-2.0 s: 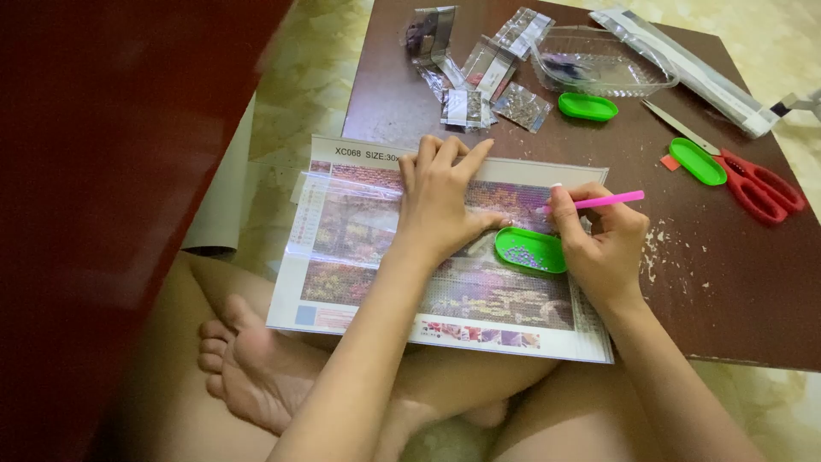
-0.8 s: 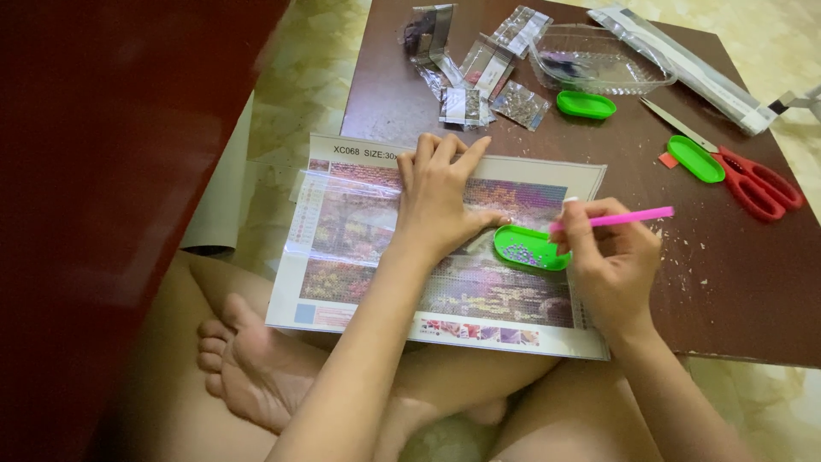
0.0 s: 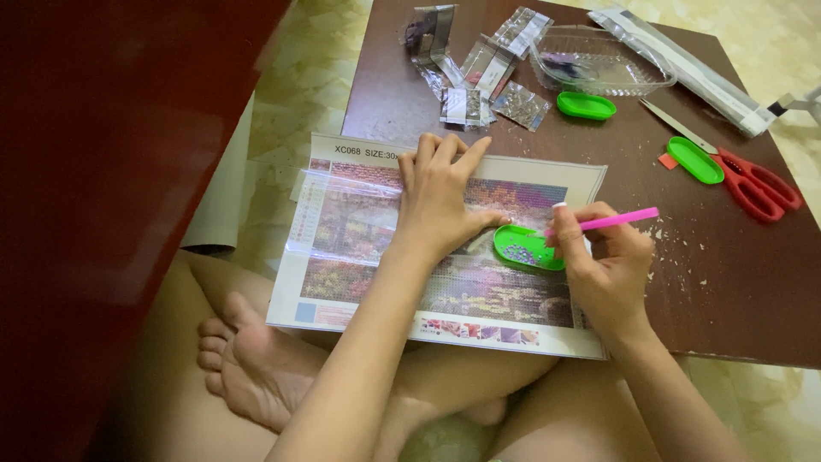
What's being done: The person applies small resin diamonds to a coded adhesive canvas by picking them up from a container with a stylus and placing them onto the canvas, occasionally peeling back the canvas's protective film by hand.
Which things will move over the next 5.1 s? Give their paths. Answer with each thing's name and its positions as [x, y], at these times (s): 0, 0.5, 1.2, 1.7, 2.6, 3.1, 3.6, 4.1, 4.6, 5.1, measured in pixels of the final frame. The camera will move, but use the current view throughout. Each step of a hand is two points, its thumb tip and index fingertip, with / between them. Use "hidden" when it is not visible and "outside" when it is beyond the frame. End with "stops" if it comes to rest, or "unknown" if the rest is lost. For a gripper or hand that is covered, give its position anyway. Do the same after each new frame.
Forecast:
pink stylus pen: [597, 223] [594, 197] [587, 198] [587, 200] [602, 198] [586, 200] [611, 215] [587, 236] [598, 233] [596, 201]
right hand: [560, 210]/[555, 229] [562, 184]/[557, 199] [555, 185]/[552, 200] [556, 187]/[553, 202] [569, 179]/[562, 196] [552, 188]/[549, 200] [572, 194]/[564, 209] [551, 224]/[544, 239] [558, 220]/[549, 234] [563, 188]/[561, 200]

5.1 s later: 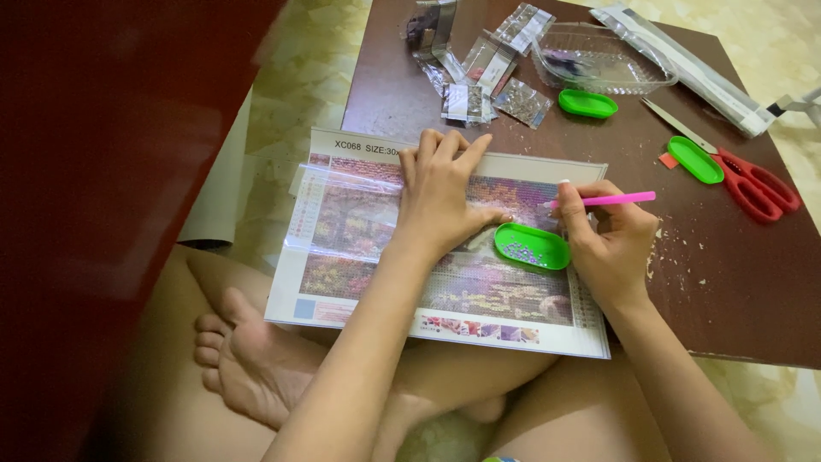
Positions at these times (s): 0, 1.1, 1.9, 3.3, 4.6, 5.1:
pink stylus pen: [597, 200] [591, 201] [571, 242] [565, 240] [631, 248] [587, 239]
right hand: [564, 186]/[561, 198] [560, 185]/[556, 200] [552, 232]/[536, 212] [545, 235]/[535, 208] [609, 221]/[571, 207] [551, 219]/[536, 200]

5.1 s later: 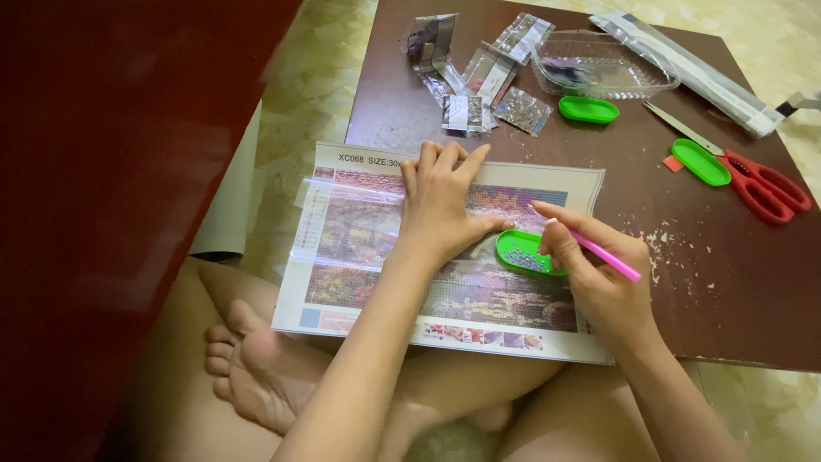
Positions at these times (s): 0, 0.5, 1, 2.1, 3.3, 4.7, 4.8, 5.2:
pink stylus pen: [588, 244] [594, 236] [583, 239] [593, 204] [587, 206] [575, 236] [575, 237] [587, 232]
right hand: [550, 225]/[535, 206] [559, 230]/[558, 237] [548, 237]/[546, 245] [565, 196]/[564, 207] [556, 198]/[559, 207] [544, 231]/[543, 244] [542, 231]/[541, 244] [550, 221]/[549, 233]

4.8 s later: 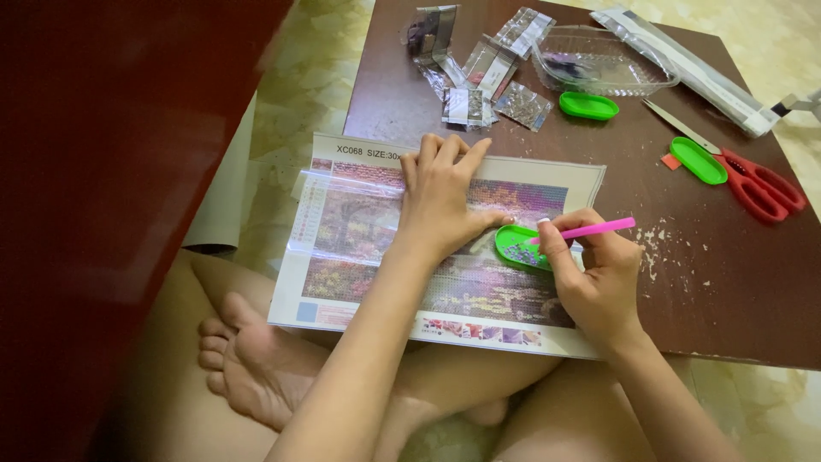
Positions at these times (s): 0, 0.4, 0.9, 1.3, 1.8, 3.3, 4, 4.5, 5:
pink stylus pen: [577, 232] [590, 227] [603, 203] [598, 204] [607, 204] [573, 238] stops
left hand: [507, 223]/[485, 147] [507, 221]/[485, 147] [503, 221]/[483, 141] [506, 224]/[485, 147] [507, 224]/[484, 148] [508, 206]/[484, 158] stops
right hand: [545, 226]/[543, 240] [553, 217]/[552, 228] [573, 198]/[577, 200] [570, 192]/[570, 202] [575, 191]/[576, 203] [550, 216]/[533, 206] [550, 218]/[530, 206] [549, 218]/[534, 207] [546, 225]/[537, 205]

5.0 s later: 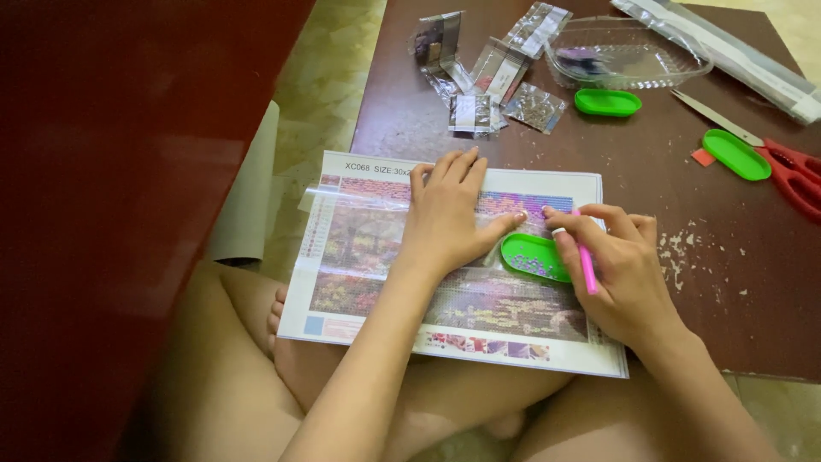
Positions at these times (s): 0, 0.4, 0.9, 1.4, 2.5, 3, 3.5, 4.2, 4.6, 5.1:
pink stylus pen: [584, 250] [627, 242] [620, 252] [595, 253] [609, 207] [602, 208] stops
left hand: [519, 219]/[481, 162] [516, 200]/[486, 155] [513, 220]/[491, 154] stops
right hand: [559, 240]/[548, 218] [599, 226]/[586, 205] [573, 240]/[568, 236] [548, 241]/[548, 265] [570, 197]/[569, 210] [563, 198]/[564, 210] stops

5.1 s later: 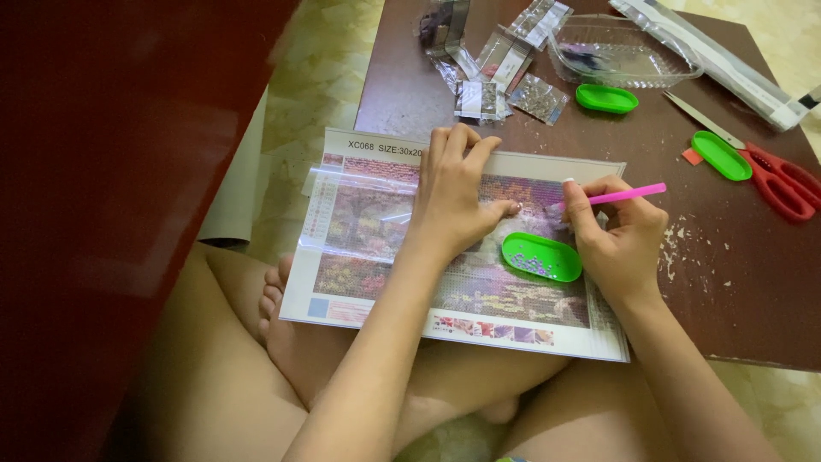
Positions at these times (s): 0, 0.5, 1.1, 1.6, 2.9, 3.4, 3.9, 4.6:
pink stylus pen: [607, 198] [635, 200] [613, 251] [607, 249] [616, 198] [618, 198] [611, 198] [611, 227]
right hand: [568, 183]/[568, 201] [597, 181]/[593, 196] [566, 235]/[564, 259] [557, 233]/[557, 259] [580, 186]/[579, 202] [584, 185]/[582, 203] [579, 187]/[578, 203] [582, 204]/[570, 197]

